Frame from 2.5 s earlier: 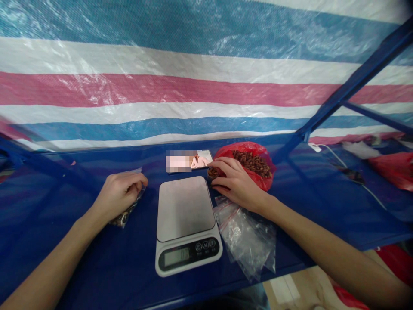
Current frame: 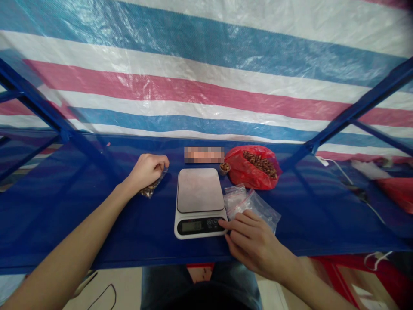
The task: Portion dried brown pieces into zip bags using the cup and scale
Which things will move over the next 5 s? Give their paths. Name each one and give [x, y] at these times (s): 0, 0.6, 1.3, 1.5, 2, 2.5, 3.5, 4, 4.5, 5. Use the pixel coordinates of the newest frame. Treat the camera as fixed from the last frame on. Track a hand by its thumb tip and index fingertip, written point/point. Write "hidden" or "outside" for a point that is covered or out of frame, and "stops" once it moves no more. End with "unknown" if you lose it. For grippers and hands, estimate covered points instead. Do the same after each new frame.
small clear plastic cup: [224, 170] [225, 168] [206, 181] [205, 182] [205, 182] [205, 182] [205, 182] [205, 182] [208, 180] [205, 176]
small clear zip bag: hidden hidden hidden hidden [239, 208] [242, 205] [200, 182] [182, 172] [186, 173] [192, 176]
left hand: [157, 169]/[166, 170] [157, 168]/[167, 170] [158, 168]/[166, 170] [157, 168]/[167, 169] [161, 168]/[169, 170] [160, 167]/[170, 168] [193, 171]/[206, 166] [185, 163]/[190, 161] [191, 165]/[190, 169] [196, 169]/[196, 170]
right hand: [227, 235]/[229, 244] [227, 170]/[221, 149] [204, 187]/[191, 162] [224, 194]/[216, 162] [244, 214]/[232, 212] [244, 194]/[249, 198] [184, 208]/[188, 184] [201, 195]/[204, 167] [202, 189]/[204, 177] [200, 185]/[201, 167]

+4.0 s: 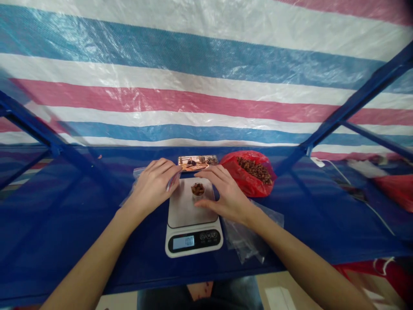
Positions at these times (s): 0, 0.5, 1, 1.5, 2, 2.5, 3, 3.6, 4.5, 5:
small clear plastic cup: [197, 193] [200, 191] [196, 187] [198, 187] [195, 188] [193, 187] [227, 160] [233, 159] hidden hidden
small clear zip bag: [173, 183] [177, 185] [184, 188] [185, 189] [185, 191] [184, 190] [179, 185] [172, 184] [175, 180] [177, 184]
left hand: [176, 175]/[181, 172] [182, 176]/[182, 180] [188, 180]/[187, 181] [187, 181]/[189, 182] [189, 187]/[193, 184] [189, 186]/[193, 183] [185, 177]/[186, 180] [177, 161]/[187, 166] [179, 164]/[185, 168] [180, 163]/[183, 175]
right hand: [192, 209]/[194, 179] [195, 201]/[196, 188] [191, 197]/[192, 179] [188, 198]/[191, 182] [194, 196]/[191, 185] [199, 195]/[193, 179] [233, 163]/[228, 150] [233, 166]/[234, 150] [208, 176]/[210, 180] [215, 179]/[204, 166]

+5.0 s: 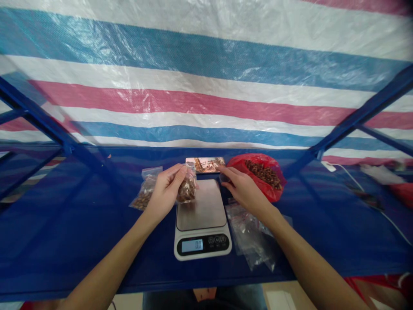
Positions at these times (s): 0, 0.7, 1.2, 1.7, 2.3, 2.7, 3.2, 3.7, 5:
small clear zip bag: [187, 187] [204, 196] [203, 194] [207, 196] [211, 207] [210, 208] [210, 210] [149, 188] [161, 192]
left hand: [191, 167]/[193, 178] [205, 179]/[204, 189] [197, 174]/[197, 182] [203, 178]/[200, 186] [210, 188]/[208, 194] [209, 187]/[207, 191] [213, 194]/[202, 198] [152, 171]/[151, 166] [162, 167]/[169, 166]
right hand: [223, 182]/[213, 168] [215, 178]/[216, 188] [216, 180]/[217, 189] [216, 178]/[217, 188] [209, 188]/[211, 197] [211, 189]/[217, 197] [209, 196]/[217, 203] [260, 175]/[253, 173] [238, 166]/[231, 167]

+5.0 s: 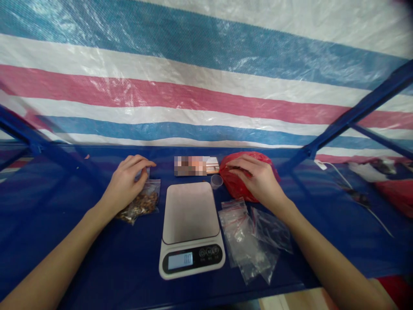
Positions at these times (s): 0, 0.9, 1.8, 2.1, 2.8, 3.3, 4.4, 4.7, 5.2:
left hand: [147, 169]/[156, 168] [147, 170]/[156, 171] [138, 165]/[146, 169] [137, 165]/[146, 170] stops
right hand: [233, 168]/[225, 168] [217, 177]/[211, 181] [248, 168]/[240, 171] [249, 176]/[238, 165] [250, 175]/[239, 172] [252, 167]/[244, 168] [253, 163]/[252, 161] [226, 173]/[220, 174] [219, 179]/[212, 183]

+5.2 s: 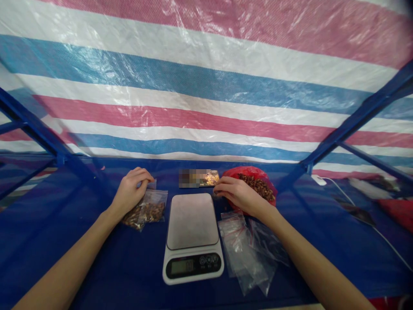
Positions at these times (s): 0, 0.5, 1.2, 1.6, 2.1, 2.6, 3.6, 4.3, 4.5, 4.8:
right hand: [219, 191]/[213, 195] [229, 197]/[223, 199] [231, 210]/[228, 216] [226, 198]/[223, 200] [228, 205]/[229, 204] [238, 196]/[237, 199] [242, 175]/[236, 178] [245, 176]/[236, 176] [241, 180]/[237, 178] [239, 181]/[234, 178]

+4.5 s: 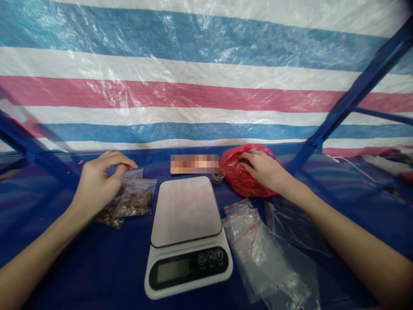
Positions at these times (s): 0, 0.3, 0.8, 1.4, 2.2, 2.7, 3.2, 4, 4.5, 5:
left hand: [125, 163]/[136, 169] [126, 165]/[138, 169] [128, 165]/[142, 165] [128, 164]/[142, 163] [133, 167]/[148, 166] [133, 167]/[148, 166] [133, 167]/[148, 167] [134, 168]/[149, 168] stops
right hand: [244, 161]/[239, 160] [241, 164]/[236, 161] [245, 162]/[238, 164] [248, 152]/[239, 156] [226, 170]/[214, 174] [232, 162]/[215, 153] [227, 169]/[224, 172] [222, 193]/[219, 190] [224, 192]/[225, 198] [220, 188]/[221, 188]

